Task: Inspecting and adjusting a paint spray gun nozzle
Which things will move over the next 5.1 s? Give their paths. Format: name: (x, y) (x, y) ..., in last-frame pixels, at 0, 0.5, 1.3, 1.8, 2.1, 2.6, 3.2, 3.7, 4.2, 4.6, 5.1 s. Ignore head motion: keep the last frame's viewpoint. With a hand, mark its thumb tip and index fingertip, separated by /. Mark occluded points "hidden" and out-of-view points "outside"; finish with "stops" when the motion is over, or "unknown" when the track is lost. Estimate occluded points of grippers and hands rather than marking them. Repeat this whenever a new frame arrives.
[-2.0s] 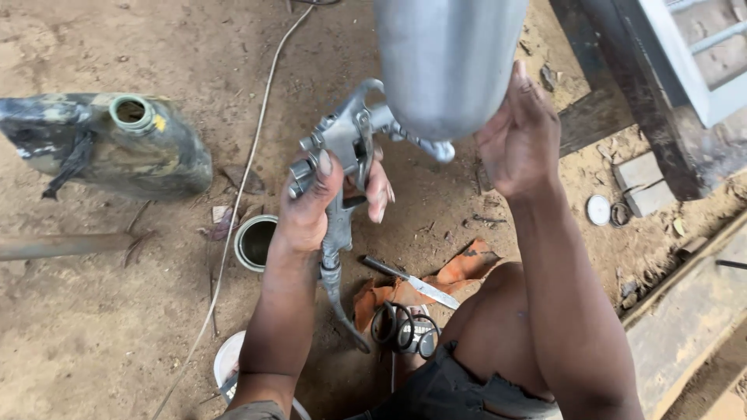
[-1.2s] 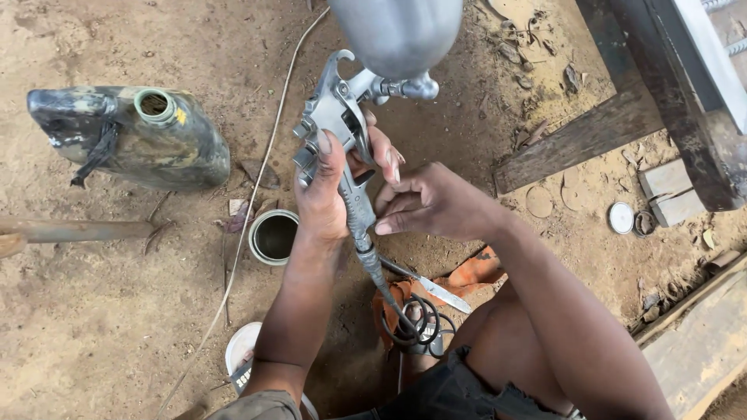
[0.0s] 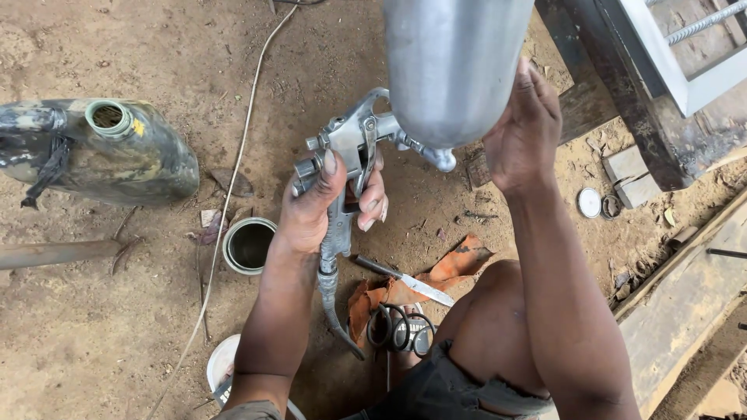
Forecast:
silver paint spray gun with cup: (369, 126) (299, 90) (305, 94) (372, 130) (306, 90) (287, 82) (324, 99) (377, 134) (310, 93) stops
left hand: (332, 168)/(377, 166) (267, 141)/(323, 116) (273, 143)/(332, 127) (340, 157)/(388, 167) (285, 139)/(332, 119) (257, 136)/(313, 109) (300, 142)/(351, 134) (343, 163)/(378, 173) (291, 139)/(338, 122) (284, 141)/(332, 121) (282, 142)/(333, 122)
right hand: (520, 71)/(498, 55) (346, 236)/(341, 233) (400, 127)/(376, 123) (479, 86)/(473, 74) (360, 240)/(349, 226) (341, 225)/(331, 224) (434, 109)/(413, 111) (516, 78)/(499, 79) (346, 239)/(339, 225) (341, 235)/(335, 233) (343, 233)/(335, 227)

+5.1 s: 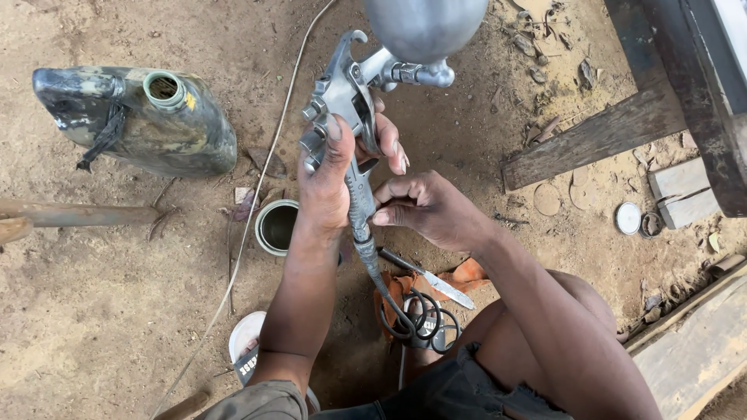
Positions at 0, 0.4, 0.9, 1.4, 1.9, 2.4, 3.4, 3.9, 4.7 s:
silver paint spray gun with cup: (356, 75) (410, 102) (424, 118) (395, 93) (370, 80) (372, 84) (436, 128) (425, 102) (409, 107)
left hand: (328, 122)/(379, 106) (378, 145)/(418, 144) (398, 148)/(434, 154) (365, 128)/(410, 127) (345, 120)/(390, 112) (348, 118)/(391, 116) (406, 148)/(420, 190) (419, 157)/(425, 152) (417, 159)/(392, 114)
right hand: (374, 222)/(366, 215) (586, 58)/(557, 51) (545, 59)/(529, 38) (426, 147)/(418, 150) (378, 227)/(370, 220) (381, 231)/(371, 219) (519, 104)/(511, 107) (483, 113)/(478, 137) (424, 152)/(426, 163)

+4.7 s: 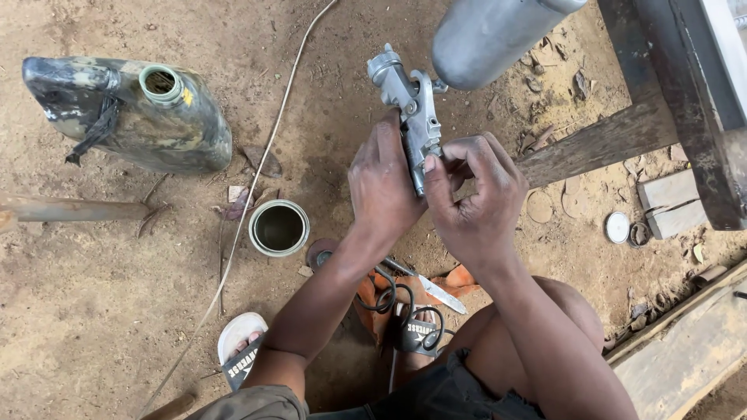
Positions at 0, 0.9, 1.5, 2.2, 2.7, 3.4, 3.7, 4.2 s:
silver paint spray gun with cup: (418, 107) (421, 108) (422, 110) (494, 155) (472, 144) (455, 144) (429, 128) (434, 143)
left hand: (422, 160)/(399, 114) (424, 161)/(402, 114) (431, 168)/(416, 119) (483, 198)/(490, 185) (460, 180)/(479, 177) (427, 163)/(447, 184) (400, 143)/(424, 168) (405, 158)/(429, 184)
right hand: (436, 154)/(436, 165) (435, 152)/(437, 167) (430, 158)/(429, 171) (537, 76)/(502, 78) (537, 80)/(497, 78) (540, 83)/(493, 45) (538, 83)/(504, 51) (525, 87)/(506, 73)

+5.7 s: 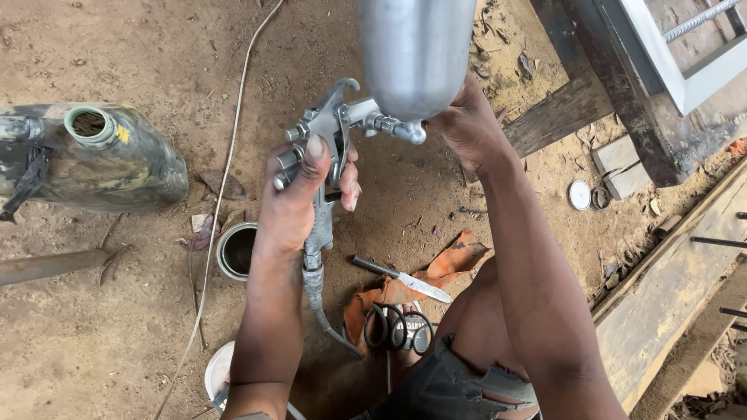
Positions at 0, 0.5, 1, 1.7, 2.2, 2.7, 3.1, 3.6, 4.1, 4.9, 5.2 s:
silver paint spray gun with cup: (341, 115) (340, 97) (353, 106) (363, 107) (442, 160) (401, 136) (366, 121) (383, 132) (311, 90) (290, 78) (288, 80)
left hand: (314, 141)/(355, 157) (365, 139)/(349, 134) (375, 162)/(339, 120) (379, 165)/(342, 117) (439, 208)/(432, 200) (392, 185)/(397, 183) (353, 162)/(370, 164) (371, 178)/(384, 176) (300, 129)/(341, 130) (283, 128)/(317, 110) (284, 149)/(312, 114)
right hand: (413, 95)/(407, 80) (427, 104)/(428, 127) (370, 150)/(380, 161) (408, 137)/(394, 148) (486, 42)/(434, 60) (471, 77)/(404, 76) (469, 92)/(421, 66) (468, 87)/(415, 67) (347, 198)/(329, 203) (329, 232)/(325, 234) (323, 235)/(323, 236)

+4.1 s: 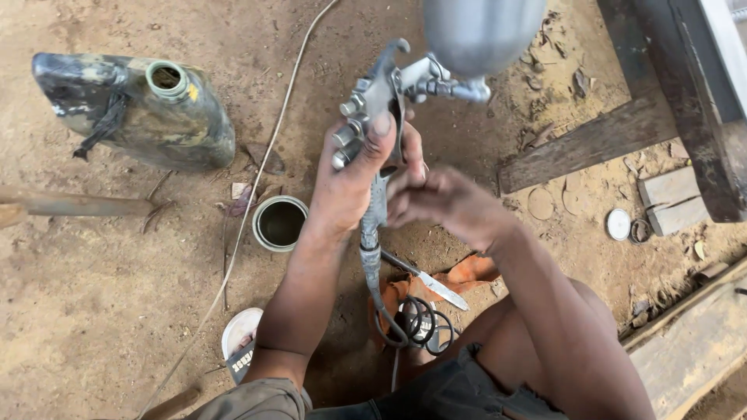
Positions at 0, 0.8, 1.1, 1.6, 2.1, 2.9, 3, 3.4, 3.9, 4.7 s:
silver paint spray gun with cup: (396, 82) (373, 68) (374, 70) (361, 69) (368, 69) (363, 77) (364, 76) (360, 73) (426, 119) (461, 139)
left hand: (381, 117)/(413, 125) (368, 114)/(395, 102) (369, 134)/(394, 104) (351, 140)/(379, 98) (355, 142)/(382, 100) (361, 151)/(384, 107) (360, 143)/(383, 104) (353, 134)/(380, 101) (409, 184)/(432, 158) (434, 168)/(449, 177)
right hand: (400, 192)/(380, 195) (379, 223)/(375, 225) (374, 225)/(374, 226) (375, 222)/(383, 233) (378, 223)/(373, 227) (372, 227)/(380, 236) (373, 229)/(376, 237) (373, 229)/(366, 231) (539, 91)/(506, 73) (551, 102)/(512, 79)

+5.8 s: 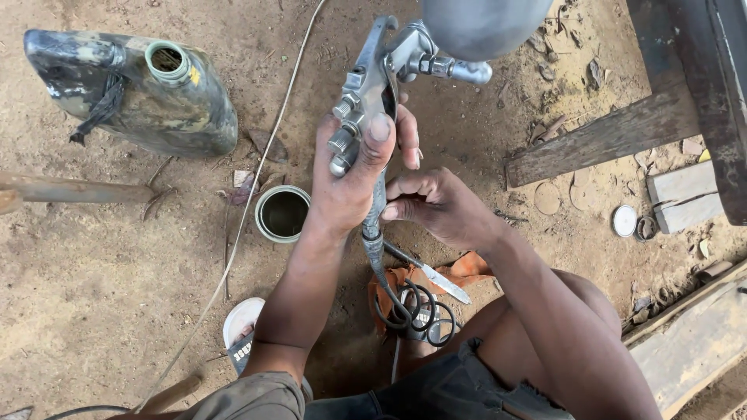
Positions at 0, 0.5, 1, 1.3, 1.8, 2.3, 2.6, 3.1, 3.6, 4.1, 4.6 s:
silver paint spray gun with cup: (389, 65) (479, 135) (479, 132) (480, 129) (482, 134) (425, 85) (431, 99) (405, 81) (442, 105) (445, 107) (448, 108)
left hand: (391, 133)/(406, 112) (449, 165)/(468, 196) (447, 161)/(467, 171) (448, 159)/(463, 169) (446, 163)/(468, 174) (411, 124)/(419, 138) (387, 116)/(433, 141) (404, 129)/(415, 113) (444, 167)/(429, 122) (443, 167)/(430, 126) (449, 165)/(432, 124)
right hand: (386, 215)/(384, 219) (580, 78)/(533, 52) (582, 117)/(543, 64) (609, 98)/(531, 47) (597, 81)/(533, 31) (639, 76)/(510, 53) (613, 72)/(509, 52) (542, 80)/(491, 85) (438, 161)/(456, 162) (450, 154)/(461, 179) (455, 155)/(459, 186)

